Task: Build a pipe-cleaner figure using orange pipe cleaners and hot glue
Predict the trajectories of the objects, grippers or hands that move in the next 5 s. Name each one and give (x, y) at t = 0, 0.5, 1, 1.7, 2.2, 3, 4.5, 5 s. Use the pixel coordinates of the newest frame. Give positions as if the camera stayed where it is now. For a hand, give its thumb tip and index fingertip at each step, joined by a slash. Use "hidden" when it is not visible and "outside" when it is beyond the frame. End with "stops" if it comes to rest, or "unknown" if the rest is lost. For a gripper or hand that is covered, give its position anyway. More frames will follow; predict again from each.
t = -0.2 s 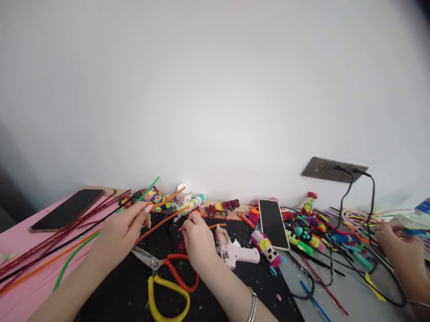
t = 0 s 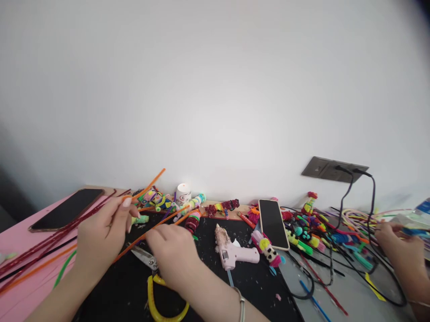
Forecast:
short orange pipe cleaner piece: (202, 223) (182, 212) (200, 251) (209, 242) (206, 241) stops
medium-length orange pipe cleaner: (141, 193) (128, 235) stops
left hand: (130, 203)/(135, 213) (161, 223)/(162, 230) (198, 237)/(200, 256) (207, 243)/(202, 260) (204, 245)/(202, 258) (202, 247)/(196, 264) (204, 246)/(201, 268) (204, 246)/(200, 267)
right hand: (152, 242)/(150, 243) (182, 221)/(183, 212) (211, 231)/(201, 238) (216, 240)/(206, 241) (213, 243)/(204, 244) stops

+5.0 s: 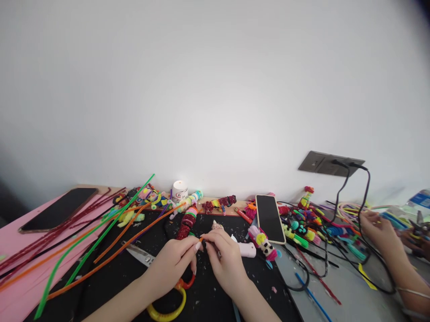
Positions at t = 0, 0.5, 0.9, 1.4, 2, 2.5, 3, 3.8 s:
short orange pipe cleaner piece: (201, 241) (200, 240) (200, 237) (204, 251) hidden hidden (206, 250) (207, 250)
left hand: (199, 242)/(196, 263) (199, 242)/(196, 264) (196, 240)/(200, 247) (203, 250)/(199, 271) (204, 249)/(198, 270) (205, 251)/(198, 269) (205, 250)/(203, 266) (205, 252)/(203, 268)
right hand: (209, 241)/(200, 240) (207, 243)/(201, 246) (209, 242)/(199, 240) (207, 245)/(207, 256) (206, 249)/(207, 261) (206, 246)/(209, 262) (213, 239)/(213, 257) (210, 242)/(215, 258)

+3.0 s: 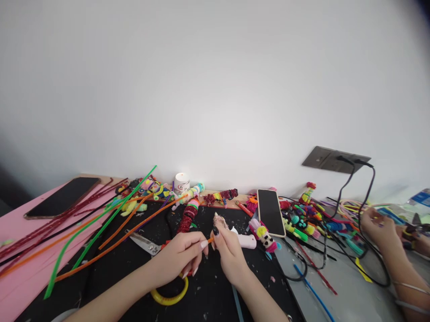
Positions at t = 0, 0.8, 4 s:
pale pink hot glue gun: (239, 239) (239, 239) (228, 230)
short orange pipe cleaner piece: (209, 241) (209, 241) (194, 220)
left hand: (208, 240)/(205, 255) (208, 242)/(205, 257) (194, 223)/(199, 220)

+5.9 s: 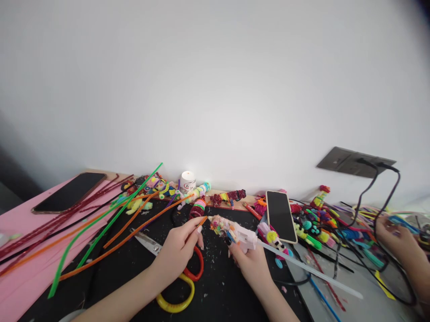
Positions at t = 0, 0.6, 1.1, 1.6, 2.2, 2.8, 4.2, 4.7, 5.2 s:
pale pink hot glue gun: (239, 234) (236, 236) (237, 236) (236, 225) (228, 228) (229, 228) (232, 228) stops
short orange pipe cleaner piece: (203, 221) (203, 220) (202, 221) (203, 220) (209, 231) (204, 231) (209, 253) stops
left hand: (201, 227)/(207, 218) (200, 227)/(206, 218) (201, 227)/(207, 218) (201, 227)/(207, 218) (209, 233)/(214, 229) (208, 230)/(207, 237) (217, 252)/(215, 258) (217, 248)/(218, 260) (218, 250)/(218, 262)
right hand: (231, 242)/(234, 254) (228, 245)/(225, 250) (230, 241)/(228, 250) (236, 234)/(232, 225) (237, 234)/(231, 225) (238, 234)/(229, 230) (220, 245)/(216, 246) (222, 245)/(222, 249) (226, 246)/(224, 254)

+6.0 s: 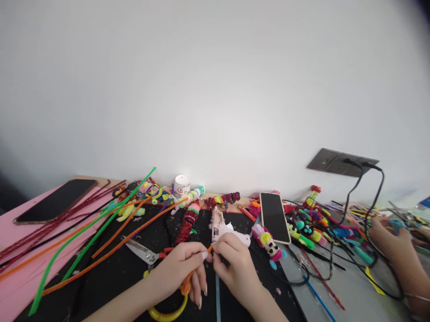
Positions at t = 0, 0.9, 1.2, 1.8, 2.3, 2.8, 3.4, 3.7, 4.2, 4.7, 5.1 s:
short orange pipe cleaner piece: (204, 257) (203, 256) (202, 257) (202, 258) (198, 264) (203, 261) (204, 265) (207, 261) (207, 255) (208, 250) (209, 250)
left hand: (210, 252)/(209, 265) (209, 253)/(209, 264) (209, 254)/(209, 265) (208, 256)/(209, 267) (208, 254)/(208, 265) (211, 256)/(212, 268) (212, 261)/(209, 276) (215, 266)/(214, 274) (212, 275)/(218, 266) (211, 259)/(220, 245) (211, 258)/(218, 243)
right hand: (217, 251)/(211, 260) (215, 249)/(208, 251) (215, 251)/(210, 256) (213, 252)/(209, 262) (211, 255)/(207, 265) (219, 246)/(218, 260) (213, 255)/(216, 274) (219, 248)/(223, 266) (224, 244)/(231, 260) (228, 240)/(235, 257) (229, 240)/(235, 257)

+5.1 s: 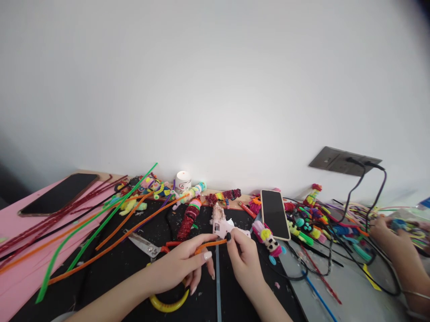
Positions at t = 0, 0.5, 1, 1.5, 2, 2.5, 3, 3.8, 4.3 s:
short orange pipe cleaner piece: (210, 244) (211, 244) (213, 246) (214, 248) (209, 248) (211, 253) (217, 254) stops
left hand: (212, 252)/(219, 238) (211, 247)/(220, 238) (209, 244)/(216, 252) (211, 245)/(214, 257) (210, 245)/(208, 266) (209, 244)/(216, 270) (213, 253)/(208, 271) (214, 257)/(206, 279) (213, 258)/(205, 280)
right hand: (230, 236)/(237, 252) (230, 236)/(236, 252) (228, 236)/(234, 253) (226, 234)/(232, 252) (219, 250)/(220, 257) (217, 247)/(221, 260) (210, 253)/(214, 266) (215, 247)/(219, 267) (218, 245)/(220, 261)

